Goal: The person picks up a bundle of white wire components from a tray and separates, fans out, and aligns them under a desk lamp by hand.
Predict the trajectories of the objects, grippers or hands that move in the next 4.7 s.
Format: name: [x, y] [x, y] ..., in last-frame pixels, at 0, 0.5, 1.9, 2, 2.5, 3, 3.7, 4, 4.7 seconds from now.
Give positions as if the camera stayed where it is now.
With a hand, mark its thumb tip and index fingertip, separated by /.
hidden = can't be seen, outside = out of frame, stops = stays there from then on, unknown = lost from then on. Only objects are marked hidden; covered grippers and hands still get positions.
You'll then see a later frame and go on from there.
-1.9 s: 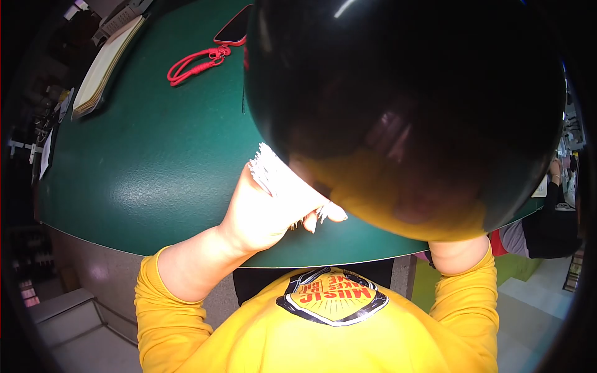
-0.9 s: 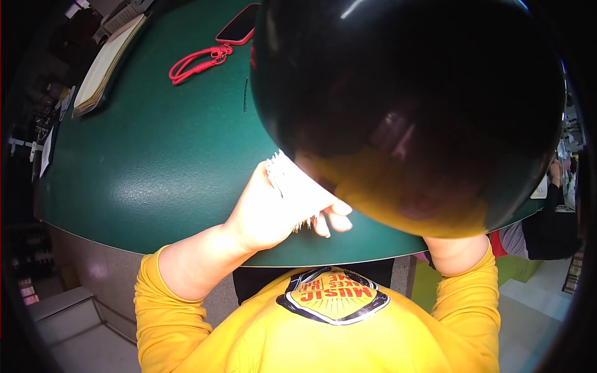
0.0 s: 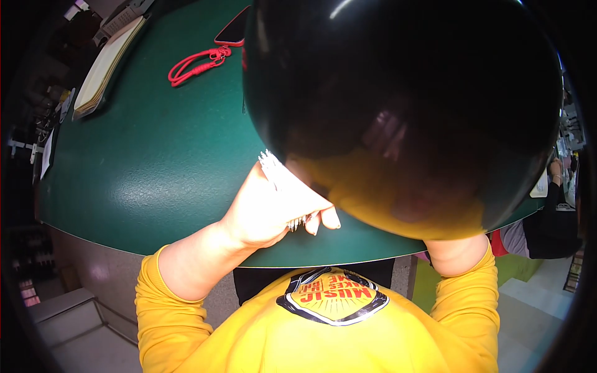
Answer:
bundle of white wire components: [285, 188] [287, 191] [287, 195] [287, 195] [290, 194] [291, 198] [289, 196] [300, 192] [328, 197]
left hand: [322, 202]/[326, 210] [315, 204]/[330, 208] [324, 209]/[335, 215] [322, 209]/[335, 214] [321, 207]/[336, 212] [319, 209]/[336, 212] [325, 210]/[336, 216] [333, 205]/[349, 210] [345, 219]/[344, 212]
right hand: [385, 184]/[369, 170] [395, 185]/[379, 174] [407, 188]/[388, 185] [409, 193]/[390, 190] [412, 175]/[392, 176] [420, 199]/[399, 201] [420, 182]/[399, 188] [388, 158]/[362, 168] [363, 131]/[359, 116]

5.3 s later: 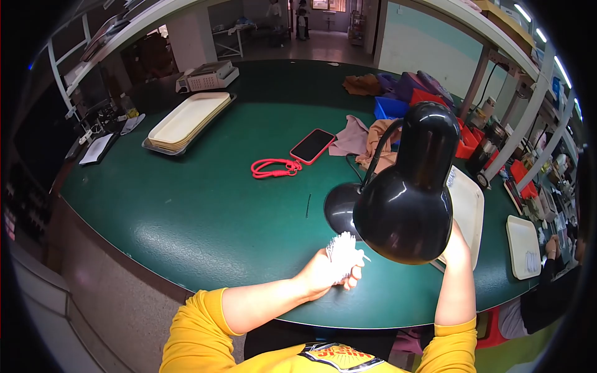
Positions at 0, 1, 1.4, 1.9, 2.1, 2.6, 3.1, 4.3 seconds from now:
bundle of white wire components: [342, 257] [343, 257] [342, 256] [344, 257] [342, 257] [338, 262] [339, 262] [330, 262]
left hand: [357, 255]/[361, 263] [364, 261]/[364, 264] [359, 260]/[362, 260] [363, 264]/[367, 260] [361, 263]/[367, 260] [361, 275]/[365, 272] [361, 274]/[364, 273] [362, 270]/[363, 265]
right hand: [420, 220]/[418, 216] [365, 251]/[360, 243] [369, 259]/[360, 248] [373, 262]/[367, 248] [370, 267]/[372, 242] [371, 274]/[371, 246] [371, 268]/[374, 244] [377, 254]/[370, 245]

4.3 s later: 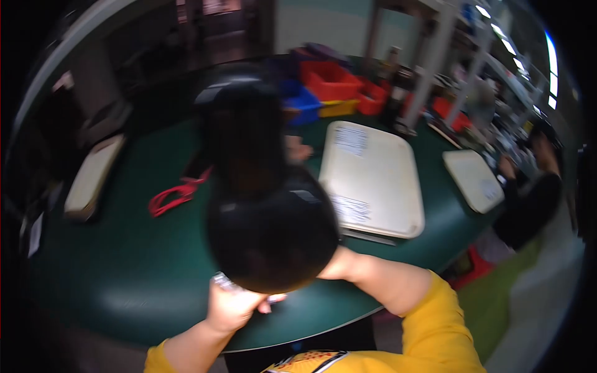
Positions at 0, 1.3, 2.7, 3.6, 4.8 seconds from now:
bundle of white wire components: [235, 286] [252, 277] [253, 275] [255, 276] [259, 275]
right hand: [285, 261]/[274, 253] [278, 270]/[271, 263] [282, 267]/[271, 257] [278, 269]/[272, 260] [284, 243]/[281, 256]

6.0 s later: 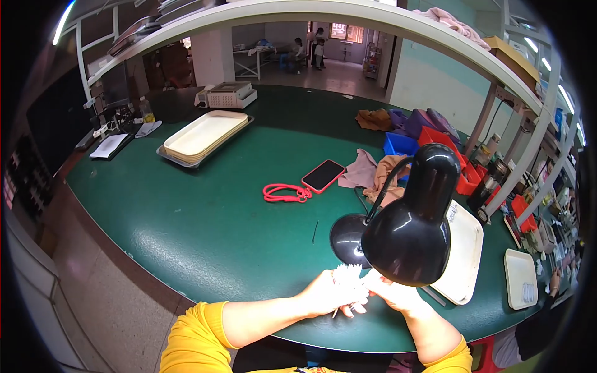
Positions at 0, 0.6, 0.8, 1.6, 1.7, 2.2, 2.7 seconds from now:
right hand: [367, 284]/[366, 275] [367, 282]/[369, 263] [365, 282]/[368, 265] [366, 280]/[369, 264] [365, 284]/[367, 267] [385, 274]/[373, 281] [368, 281]/[368, 281]

